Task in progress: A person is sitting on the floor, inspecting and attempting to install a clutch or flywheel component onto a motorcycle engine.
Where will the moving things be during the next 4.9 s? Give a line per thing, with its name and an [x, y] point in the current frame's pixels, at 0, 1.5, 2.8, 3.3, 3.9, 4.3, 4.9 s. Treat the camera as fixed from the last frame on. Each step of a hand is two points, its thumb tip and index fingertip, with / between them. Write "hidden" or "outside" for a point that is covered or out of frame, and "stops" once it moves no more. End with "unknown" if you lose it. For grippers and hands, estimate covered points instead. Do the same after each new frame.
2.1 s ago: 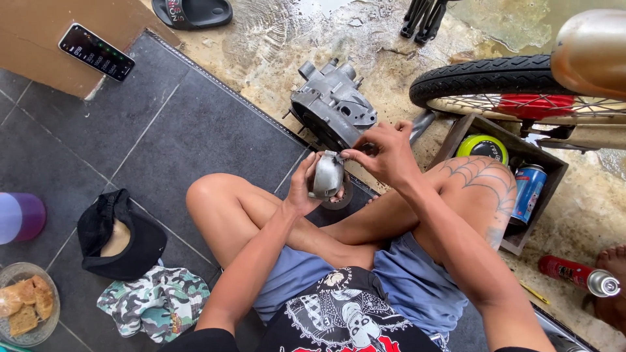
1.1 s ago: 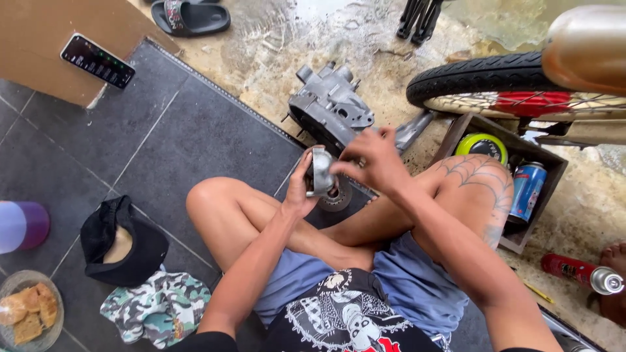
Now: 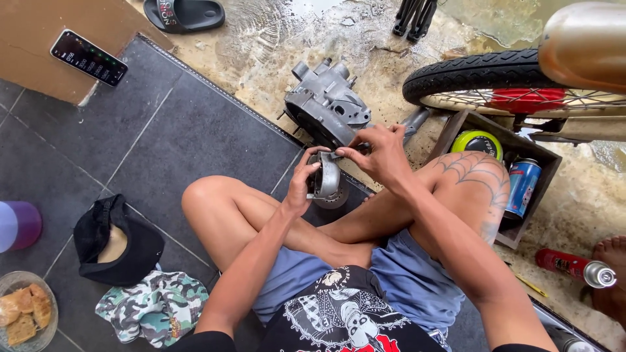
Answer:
small silver metal clutch cover: [326, 177] [303, 163] [318, 184] stops
left hand: [318, 162]/[326, 148] [289, 146]/[308, 141] [311, 157]/[327, 170] [309, 151]/[325, 161] [315, 154]/[330, 162] stops
right hand: [337, 152]/[351, 149] [311, 188]/[328, 178] [329, 164]/[343, 156] [331, 158]/[345, 152] [326, 159]/[340, 152] [316, 186]/[330, 176] [320, 185]/[335, 173]

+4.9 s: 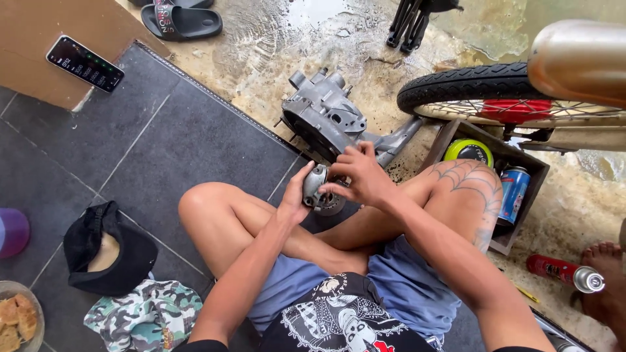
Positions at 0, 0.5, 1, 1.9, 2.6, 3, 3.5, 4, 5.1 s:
left hand: [313, 161]/[325, 172] [320, 163]/[324, 172] [315, 162]/[320, 169] [318, 163]/[320, 169] [316, 166]/[320, 174] [317, 167]/[319, 178] [309, 166]/[315, 173] [313, 156]/[323, 165] [319, 158]/[317, 161]
right hand: [318, 192]/[333, 180] [322, 179]/[337, 169] [323, 171]/[338, 163] [323, 170]/[338, 162] [317, 189]/[330, 178] [318, 188]/[332, 178] [322, 179]/[335, 171] [325, 168]/[337, 162] [327, 165]/[339, 160]

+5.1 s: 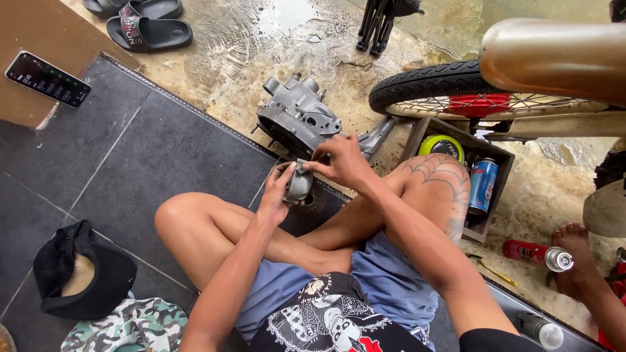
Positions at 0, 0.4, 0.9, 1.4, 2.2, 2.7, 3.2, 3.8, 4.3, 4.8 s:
right hand: [303, 168]/[315, 162] [303, 179]/[314, 171] [305, 165]/[317, 159] [303, 190]/[314, 179] [303, 173]/[316, 166] [305, 173]/[318, 169] [305, 179]/[316, 171] [306, 180]/[316, 172] [306, 165]/[318, 160] [304, 161]/[317, 159]

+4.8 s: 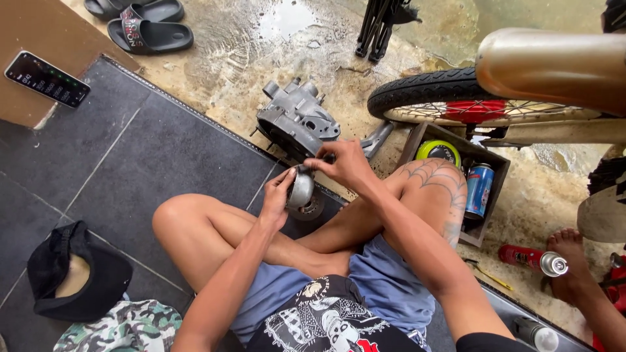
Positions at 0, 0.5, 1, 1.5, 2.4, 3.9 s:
left hand: [295, 170]/[299, 166] [293, 165]/[298, 161] [292, 168]/[296, 164] [297, 171]/[300, 166] [293, 168]/[296, 164] [292, 169]/[306, 180]
right hand: [303, 164]/[317, 162] [310, 161]/[322, 160] [300, 184]/[312, 178] [304, 168]/[315, 166] [302, 180]/[313, 171] [307, 183]/[320, 187]

